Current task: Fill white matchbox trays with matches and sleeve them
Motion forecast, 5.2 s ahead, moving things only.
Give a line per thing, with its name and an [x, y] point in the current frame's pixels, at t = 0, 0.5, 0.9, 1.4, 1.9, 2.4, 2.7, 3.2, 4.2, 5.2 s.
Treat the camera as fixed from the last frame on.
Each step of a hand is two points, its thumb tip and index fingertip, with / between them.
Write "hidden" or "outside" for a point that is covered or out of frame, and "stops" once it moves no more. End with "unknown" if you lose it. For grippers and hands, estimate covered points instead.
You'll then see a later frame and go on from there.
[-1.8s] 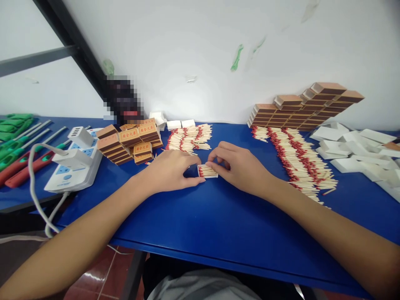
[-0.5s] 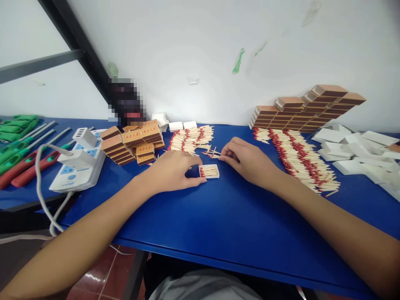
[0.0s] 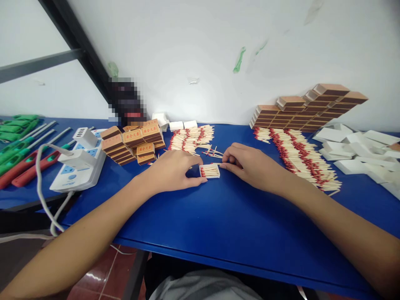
right hand: [222, 164]/[226, 165] [219, 165]/[221, 167] [220, 167]/[220, 170] [220, 160]/[219, 162] [222, 158]/[224, 159] [224, 157]/[226, 158] [226, 157]/[226, 159] [222, 159]/[223, 160] [225, 157]/[227, 158] [212, 161]/[217, 161]

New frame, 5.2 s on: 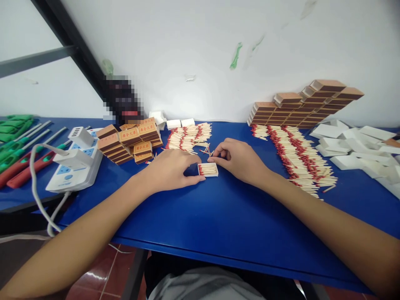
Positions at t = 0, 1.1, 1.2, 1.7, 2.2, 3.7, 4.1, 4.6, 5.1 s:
right hand: [210, 159]/[215, 158] [223, 152]/[224, 154] [223, 151]/[223, 154] [214, 158]/[213, 159] [218, 155]/[219, 158] [212, 155]/[212, 153] [217, 155]/[220, 158] stops

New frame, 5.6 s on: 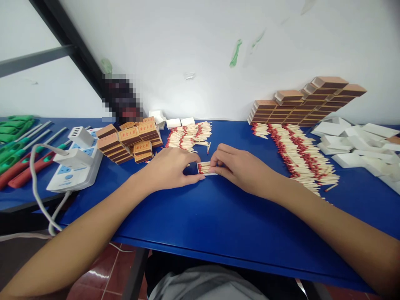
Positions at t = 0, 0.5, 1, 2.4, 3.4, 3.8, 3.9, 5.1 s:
red-tipped wooden match: [209, 148] [208, 149] [216, 152] [218, 152] [216, 152] [211, 155] [208, 162] hidden
right hand: [211, 168]/[213, 169] [218, 150]/[207, 149] [221, 152]/[224, 151] [227, 152]/[229, 155] [223, 152]/[225, 154] [219, 154]/[222, 156] [217, 159]/[219, 161] [210, 152]/[199, 146]

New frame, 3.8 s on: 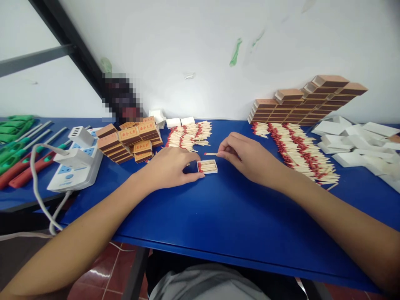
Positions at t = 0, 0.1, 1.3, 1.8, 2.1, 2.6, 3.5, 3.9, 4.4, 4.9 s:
red-tipped wooden match: hidden hidden hidden [205, 146] [205, 147] [208, 151] [207, 163] [206, 165] hidden hidden
right hand: [219, 153]/[222, 155] [217, 159]/[219, 161] [210, 151]/[199, 145] [214, 151]/[206, 147] [211, 149]/[205, 147] [213, 150]/[214, 152] [214, 164]/[217, 170] [214, 166]/[215, 170] [212, 166]/[214, 167] [212, 152]/[212, 153]

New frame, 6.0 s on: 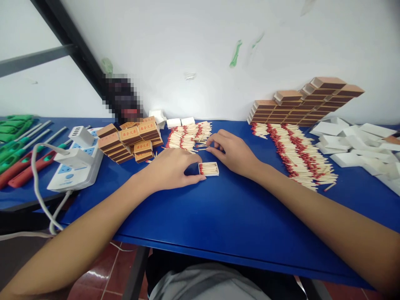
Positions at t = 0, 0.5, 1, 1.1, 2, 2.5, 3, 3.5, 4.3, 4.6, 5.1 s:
red-tipped wooden match: [202, 149] [203, 150] [205, 152] [206, 152] [212, 153] [212, 153] [212, 153] [208, 161] hidden hidden hidden
right hand: [210, 148]/[208, 148] [211, 148]/[210, 151] [211, 151]/[214, 152] [212, 151]/[215, 152] [218, 153]/[220, 153] [218, 153]/[220, 153] [218, 153]/[220, 153] [214, 162]/[216, 163] [211, 150]/[213, 152] [215, 150]/[216, 150] [216, 151]/[216, 151]

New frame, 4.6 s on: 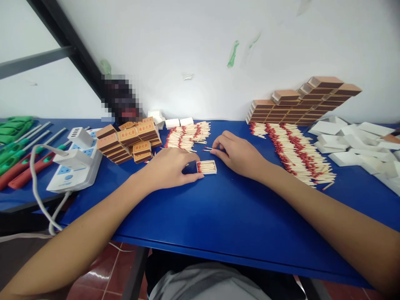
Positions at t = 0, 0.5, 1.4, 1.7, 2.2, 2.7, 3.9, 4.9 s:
red-tipped wooden match: [208, 150] [208, 150] [207, 160] [205, 165] hidden hidden hidden hidden
right hand: [213, 151]/[214, 150] [214, 151]/[214, 151] [215, 162]/[218, 164] [214, 165]/[216, 168] [212, 167]/[213, 167] [211, 166]/[213, 166] [215, 163]/[211, 166] [211, 163]/[212, 163]

